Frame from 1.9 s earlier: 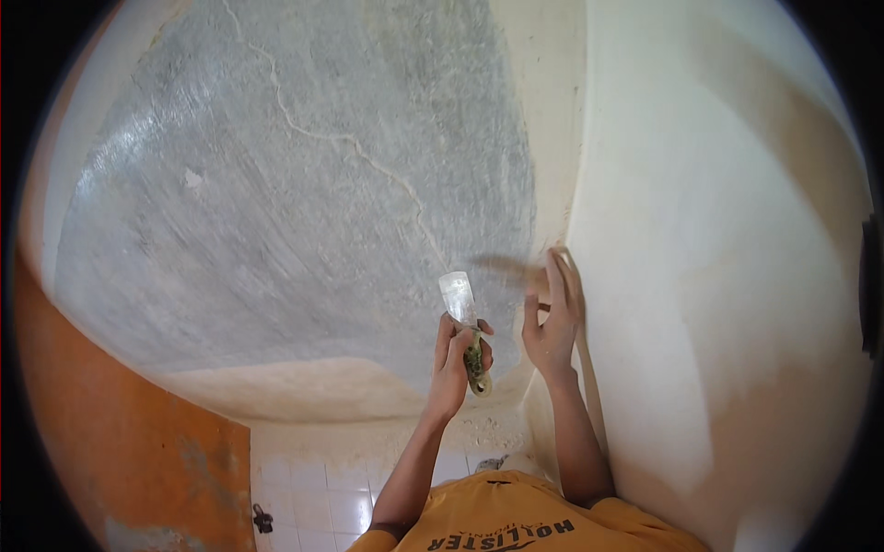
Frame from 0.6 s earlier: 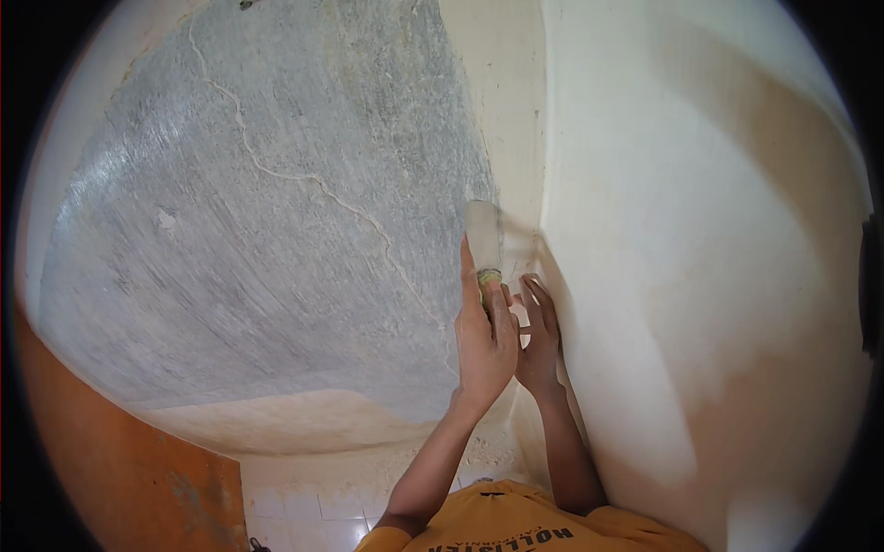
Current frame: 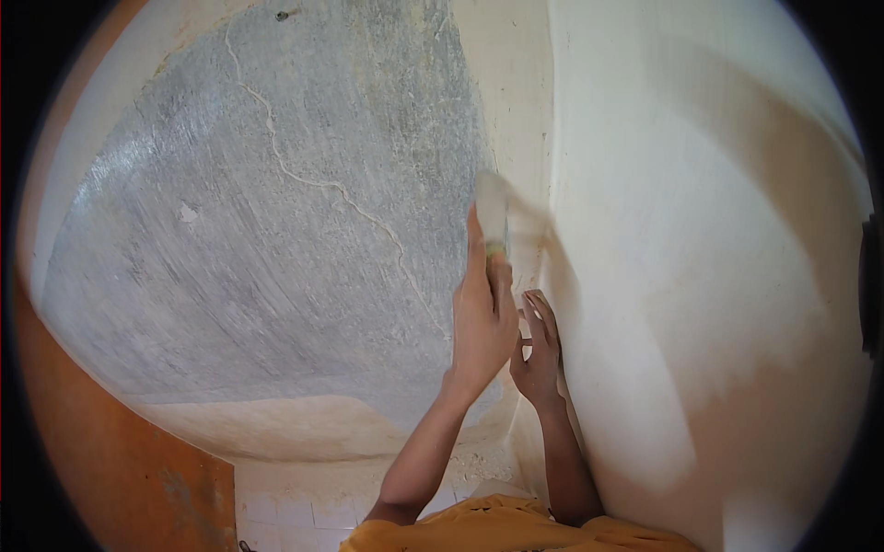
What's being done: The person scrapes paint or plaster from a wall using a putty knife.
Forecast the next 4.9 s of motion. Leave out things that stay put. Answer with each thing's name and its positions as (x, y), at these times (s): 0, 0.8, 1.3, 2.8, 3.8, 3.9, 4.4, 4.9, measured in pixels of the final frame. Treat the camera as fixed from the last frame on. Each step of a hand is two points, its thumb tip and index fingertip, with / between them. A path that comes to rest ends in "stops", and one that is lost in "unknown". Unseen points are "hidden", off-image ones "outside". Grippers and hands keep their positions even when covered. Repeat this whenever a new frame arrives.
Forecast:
putty knife with green patterned handle: (495, 243) (492, 224) (452, 295) (457, 228) (328, 16) (331, 21) (331, 12) outside
left hand: (502, 260)/(475, 218) (495, 238)/(463, 190) (444, 303)/(459, 293) (352, 352)/(341, 321) (361, 335)/(351, 297) (361, 336)/(351, 298) (363, 338)/(353, 299) (341, 328)/(327, 291)
right hand: (522, 330)/(530, 294) (522, 334)/(526, 299) (520, 338)/(516, 317) (467, 268)/(466, 216) (334, 41)/(332, 4) (338, 52)/(335, 13) (332, 33)/outside outside

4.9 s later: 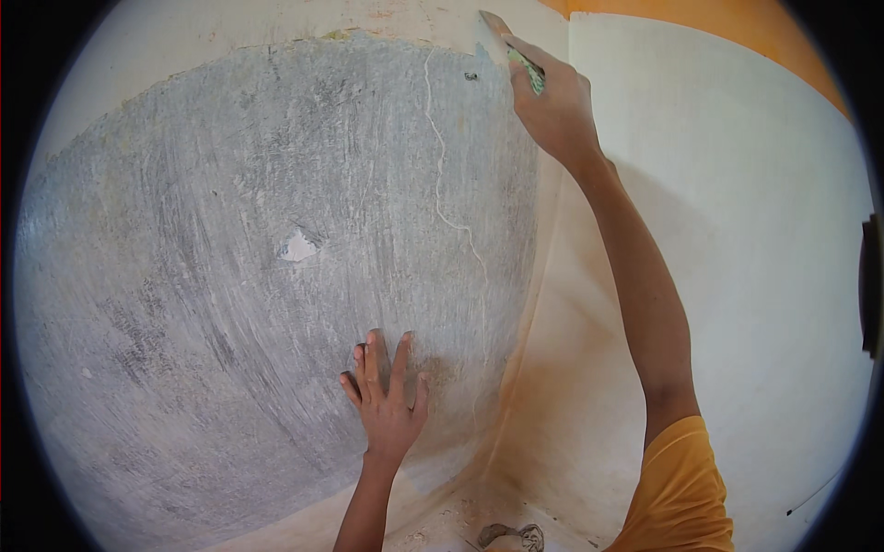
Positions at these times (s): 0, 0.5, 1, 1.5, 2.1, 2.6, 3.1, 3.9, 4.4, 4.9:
putty knife with green patterned handle: (512, 50) (510, 100) (512, 101) (508, 95) (511, 86) (506, 83) (509, 105) (515, 96) (515, 108) (518, 97)
right hand: (517, 70)/(512, 42) (518, 121)/(511, 93) (522, 122)/(512, 90) (518, 119)/(508, 85) (516, 110)/(507, 78) (515, 107)/(506, 73) (518, 122)/(509, 89) (525, 116)/(515, 88) stops

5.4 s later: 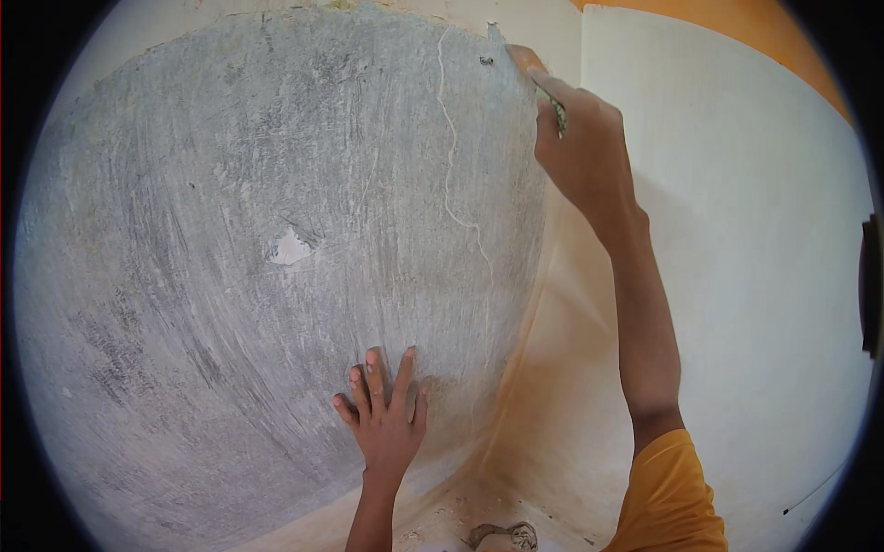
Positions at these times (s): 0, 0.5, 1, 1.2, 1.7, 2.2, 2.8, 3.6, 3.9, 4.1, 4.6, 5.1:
putty knife with green patterned handle: (539, 87) (537, 99) (537, 95) (549, 90) (542, 105) (531, 261) (538, 332) (523, 367) (521, 362) (520, 358) (518, 365) (523, 371)
right hand: (550, 109)/(540, 78) (549, 111)/(540, 81) (548, 118)/(541, 89) (553, 110)/(546, 82) (549, 118)/(545, 90) (531, 281)/(533, 249) (538, 345)/(539, 327) (521, 376)/(523, 353) (522, 373)/(525, 348) (522, 373)/(524, 348) (520, 377)/(521, 354) (520, 380)/(524, 356)

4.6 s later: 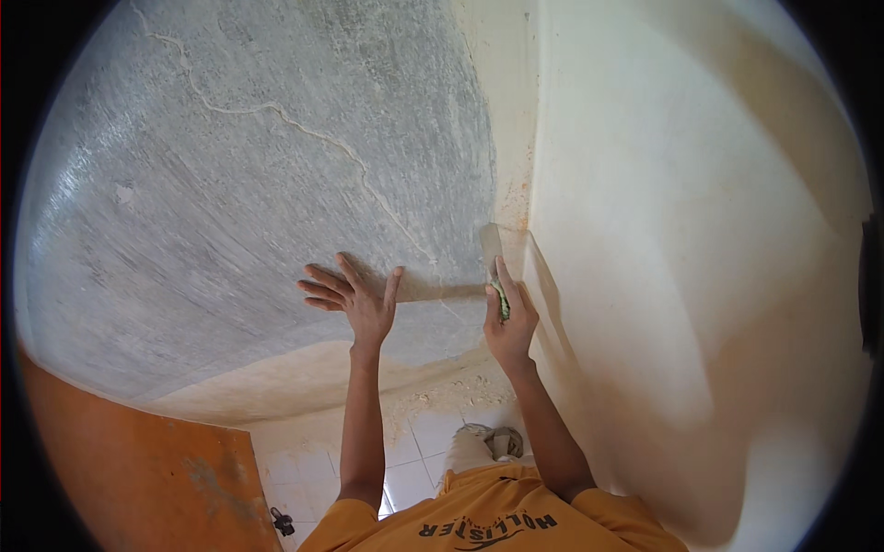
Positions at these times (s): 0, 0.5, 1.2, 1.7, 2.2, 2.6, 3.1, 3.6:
putty knife with green patterned handle: (496, 273) (499, 284) (482, 323) (473, 370) (409, 440) (357, 457) (303, 502) (234, 482)
left hand: (403, 273)/(336, 255) (405, 272)/(339, 252) (405, 271)/(342, 253) (430, 411)/(402, 385) (387, 487)/(369, 475) (352, 523)/(344, 514) (314, 544)/(315, 539) (258, 551)/(260, 548)
right hand: (496, 290)/(504, 260) (493, 293)/(504, 264) (483, 337)/(487, 316) (476, 381)/(474, 363) (416, 446)/(410, 435) (358, 461)/(356, 453) (304, 505)/(302, 493) (234, 481)/(239, 484)

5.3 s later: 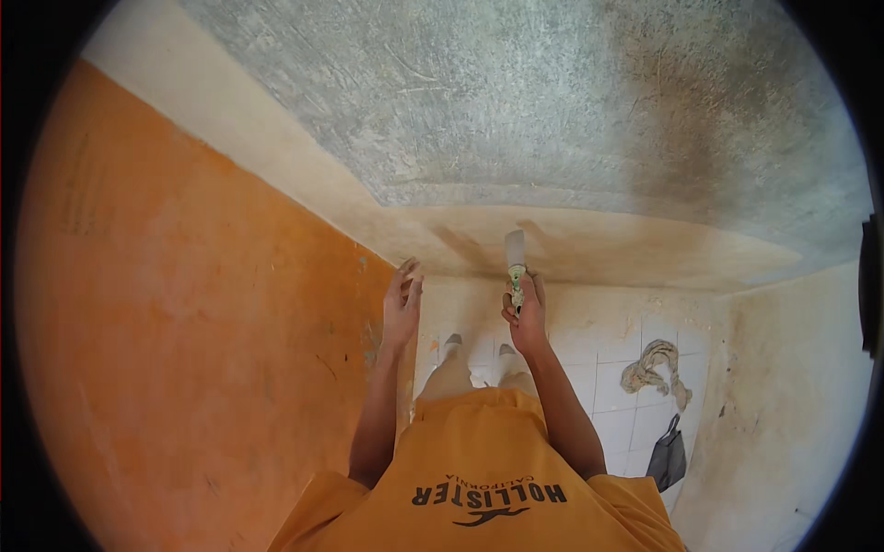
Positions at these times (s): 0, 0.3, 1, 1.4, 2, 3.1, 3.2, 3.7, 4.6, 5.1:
putty knife with green patterned handle: (517, 269) (474, 239) (461, 225) (471, 226) (470, 225) (472, 221) (484, 226) (470, 221) (480, 222) (471, 220)
left hand: (422, 284)/(416, 266) (387, 226)/(361, 199) (379, 188)/(335, 170) (383, 194)/(341, 174) (384, 199)/(343, 177) (389, 198)/(348, 176) (391, 198)/(350, 175) (391, 198)/(349, 176) (397, 198)/(353, 171) (399, 200)/(353, 173)
right hand: (521, 280)/(515, 272) (482, 245)/(480, 232) (461, 231)/(473, 221) (458, 229)/(471, 219) (461, 229)/(472, 221) (472, 227)/(479, 218) (481, 226)/(485, 218) (475, 223)/(470, 222) (479, 222)/(477, 218) (472, 222)/(471, 216)

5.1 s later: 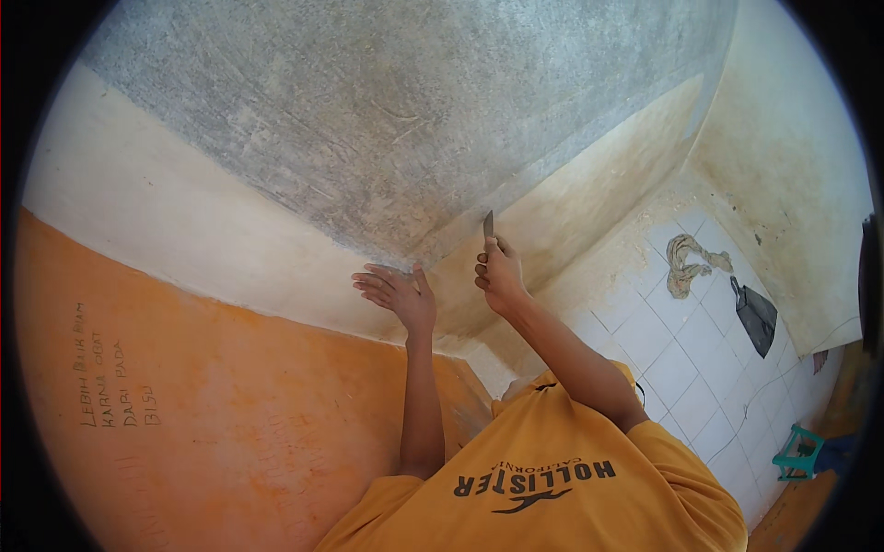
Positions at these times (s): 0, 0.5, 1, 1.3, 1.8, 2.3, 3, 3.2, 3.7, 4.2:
putty knife with green patterned handle: (489, 237) (504, 236) (497, 237) (504, 235) (488, 242) (495, 238) (492, 237) (485, 237) (506, 235) (508, 234)
right hand: (492, 237)/(486, 234) (502, 236)/(498, 241) (498, 238)/(496, 244) (504, 236)/(498, 242) (494, 244)/(487, 241) (494, 239)/(488, 235) (496, 237)/(488, 235) (489, 240)/(482, 238) (504, 234)/(498, 231) (509, 230)/(504, 238)

